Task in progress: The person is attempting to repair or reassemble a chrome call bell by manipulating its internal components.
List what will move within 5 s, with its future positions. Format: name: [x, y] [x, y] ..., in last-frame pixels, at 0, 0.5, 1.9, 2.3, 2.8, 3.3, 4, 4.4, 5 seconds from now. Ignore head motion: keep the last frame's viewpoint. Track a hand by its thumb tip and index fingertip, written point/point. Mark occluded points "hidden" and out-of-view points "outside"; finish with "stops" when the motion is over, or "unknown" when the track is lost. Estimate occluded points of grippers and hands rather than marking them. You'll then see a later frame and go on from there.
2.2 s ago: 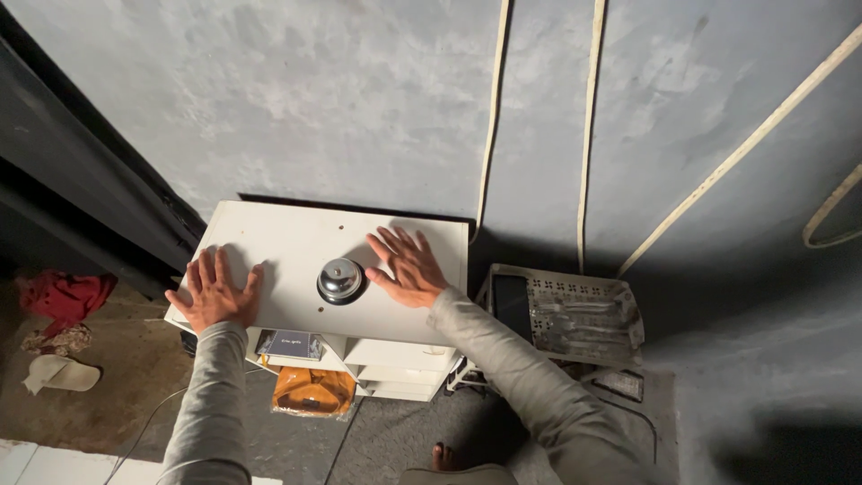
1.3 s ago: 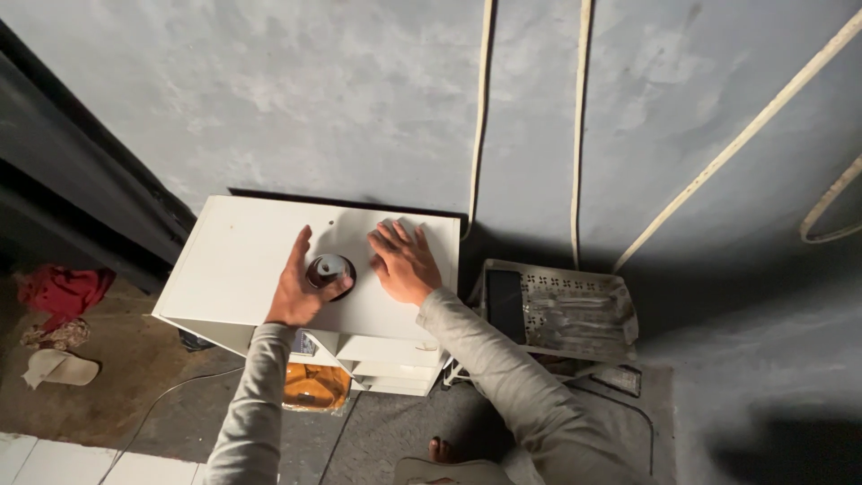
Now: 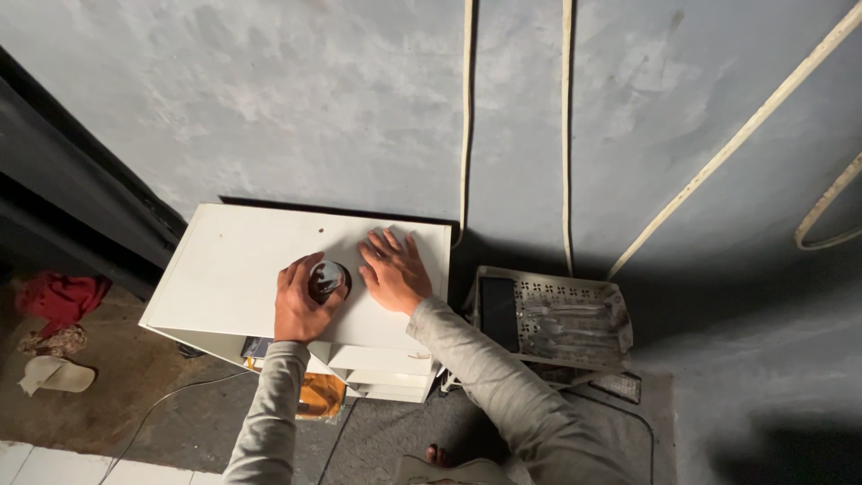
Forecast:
chrome call bell with black base: [327, 280] [353, 266] [360, 267] [359, 265] [344, 265] stops
left hand: [340, 290]/[320, 254] [367, 278]/[347, 248] [380, 282]/[344, 235] [365, 300]/[331, 237] [268, 288]/[244, 245] [251, 287]/[227, 244] [256, 288]/[232, 247] [256, 287]/[230, 246] [253, 289]/[225, 252]
right hand: [363, 270]/[364, 245] [378, 256]/[372, 248] [469, 316]/[490, 291] [446, 254]/[458, 232] [324, 283]/[351, 233] [332, 286]/[357, 239] stops

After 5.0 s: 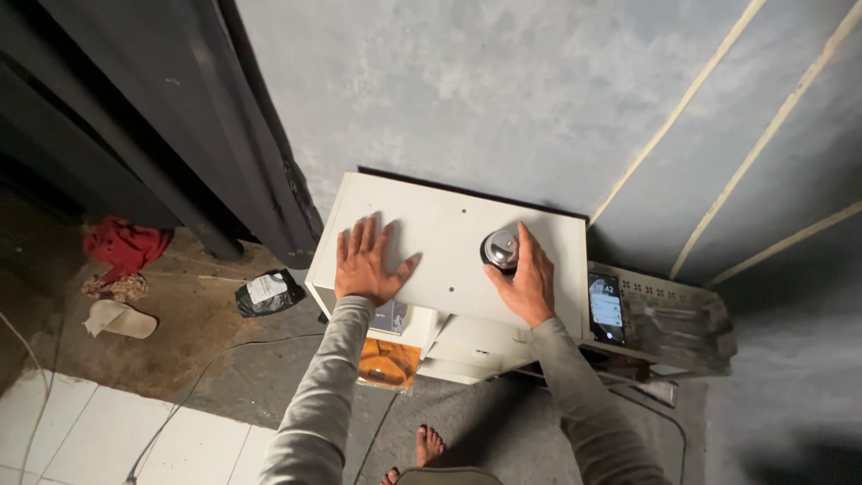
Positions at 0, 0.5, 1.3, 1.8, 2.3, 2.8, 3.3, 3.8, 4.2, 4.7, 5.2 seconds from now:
chrome call bell with black base: [502, 251] [493, 244] [413, 232] [405, 236] [405, 236] [405, 238] [407, 238] [385, 232] [346, 224] [360, 208] [386, 220]
left hand: [417, 259]/[386, 221] [417, 259]/[389, 222] [409, 261]/[384, 218] [413, 267]/[379, 217] [412, 267]/[380, 220] [410, 269]/[380, 223] [415, 259]/[384, 217] [389, 240]/[373, 226] [315, 215]/[341, 209] [325, 208]/[370, 202] [340, 230]/[382, 188]
right hand: [488, 269]/[522, 224] [481, 263]/[511, 215] [402, 254]/[423, 203] [396, 259]/[413, 206] [397, 261]/[411, 213] [400, 261]/[410, 214] [411, 252]/[424, 209] [414, 245]/[427, 210] [418, 238]/[426, 214] stops

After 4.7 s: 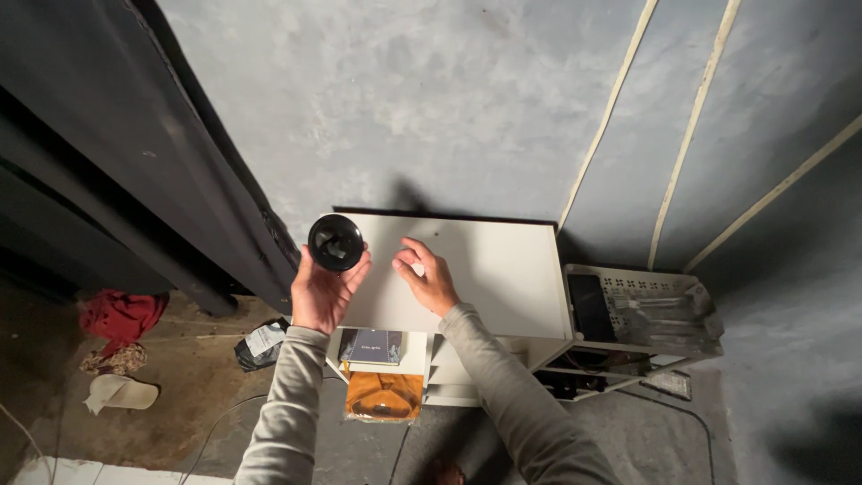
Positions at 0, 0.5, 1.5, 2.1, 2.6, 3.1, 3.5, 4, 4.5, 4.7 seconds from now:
chrome call bell with black base: [335, 242] [352, 248] [376, 287] [381, 271] [378, 244] [409, 232] [457, 228] [481, 238] [490, 253] [489, 254]
left hand: [301, 246]/[345, 235] [308, 263]/[346, 220] [335, 281]/[368, 260] [336, 271]/[360, 251] [323, 256]/[379, 232] [358, 231]/[400, 199] [412, 230]/[464, 224] [428, 279]/[413, 244] [418, 288]/[399, 251] [418, 288]/[400, 251]
right hand: [395, 262]/[402, 240] [397, 265]/[401, 244] [395, 305]/[387, 266] [420, 272]/[389, 249] [363, 282]/[401, 208] [394, 260]/[441, 198] [441, 250]/[487, 200] [467, 254]/[500, 219] [479, 267]/[507, 237] [480, 269]/[505, 236]

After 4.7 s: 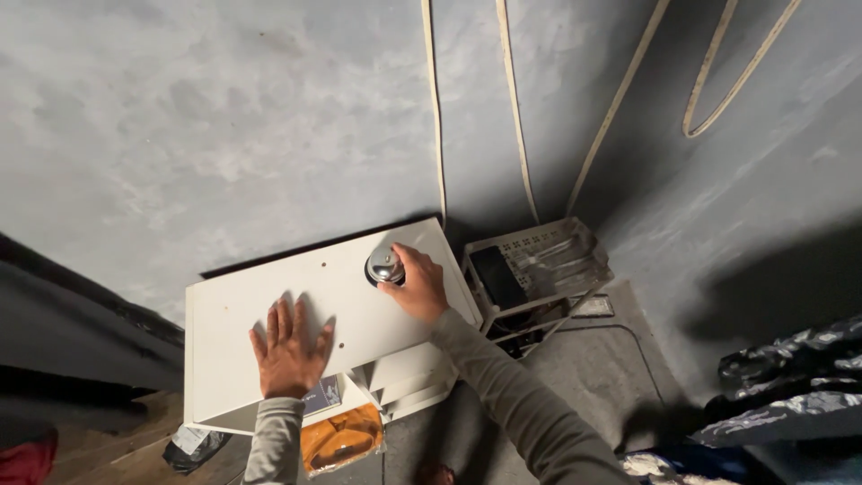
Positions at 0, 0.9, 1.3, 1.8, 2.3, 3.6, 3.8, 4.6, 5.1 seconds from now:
chrome call bell with black base: [385, 267] [361, 276] [345, 286] [336, 308] [280, 384] [697, 461] [742, 418] [693, 291] [560, 230]
left hand: [329, 326]/[297, 296] [337, 311]/[310, 289] [319, 296]/[314, 259] [302, 321]/[303, 271] [229, 415]/[245, 339] [656, 447]/[664, 386] [699, 399]/[715, 352] [648, 279]/[664, 246] [498, 234]/[538, 211]
right hand: [382, 284]/[394, 244] [359, 295]/[363, 250] [364, 293]/[356, 251] [360, 286]/[368, 316] [316, 373]/[322, 372] outside/[769, 441] [735, 449]/[818, 395] [698, 319]/[743, 258] [582, 255]/[583, 188]

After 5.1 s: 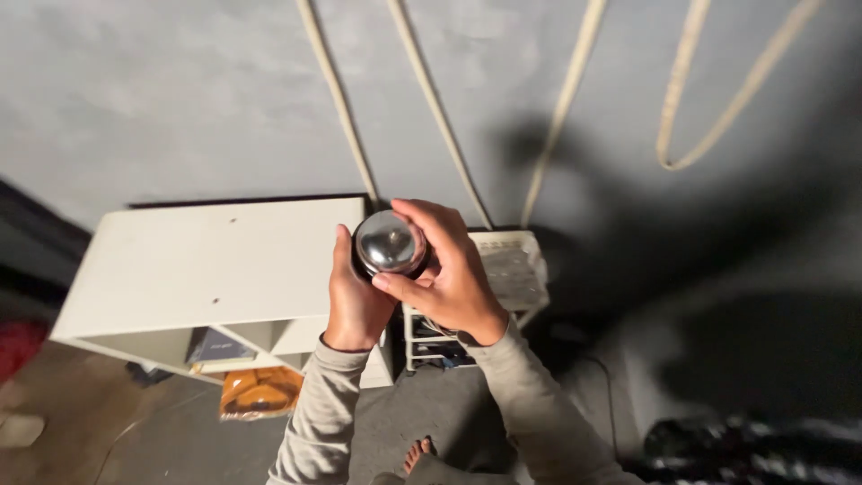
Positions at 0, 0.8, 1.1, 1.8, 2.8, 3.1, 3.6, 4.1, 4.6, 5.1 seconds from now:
chrome call bell with black base: [391, 245] [201, 330] [165, 470] outside outside outside outside outside outside outside
left hand: [334, 230]/[400, 218] [169, 386]/[143, 357] outside outside outside outside outside outside outside outside
right hand: [379, 279]/[400, 204] [208, 303]/[188, 311] outside/[132, 428] outside outside outside unknown

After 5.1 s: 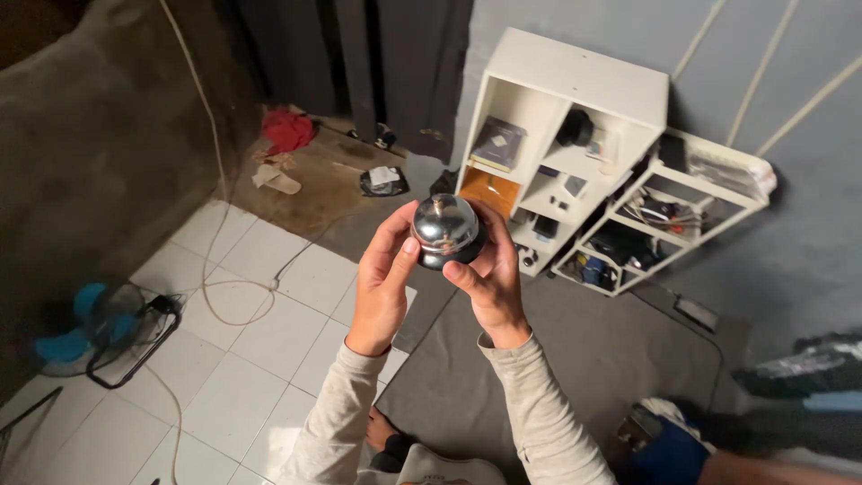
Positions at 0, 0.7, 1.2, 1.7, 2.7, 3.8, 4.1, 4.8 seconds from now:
chrome call bell with black base: [447, 230] [570, 405] outside outside [484, 350] [545, 155] [533, 95] [528, 44]
left hand: [414, 243]/[419, 206] [533, 382]/[546, 358] outside/[476, 479] outside [449, 301]/[430, 316] [512, 147]/[520, 131] [518, 82]/[522, 68] [508, 37]/[513, 25]
right hand: [450, 268]/[467, 198] [561, 470]/[600, 355] outside/[549, 477] outside [455, 393]/[516, 319] [519, 192]/[571, 134] [532, 121]/[553, 84] [502, 71]/[555, 24]

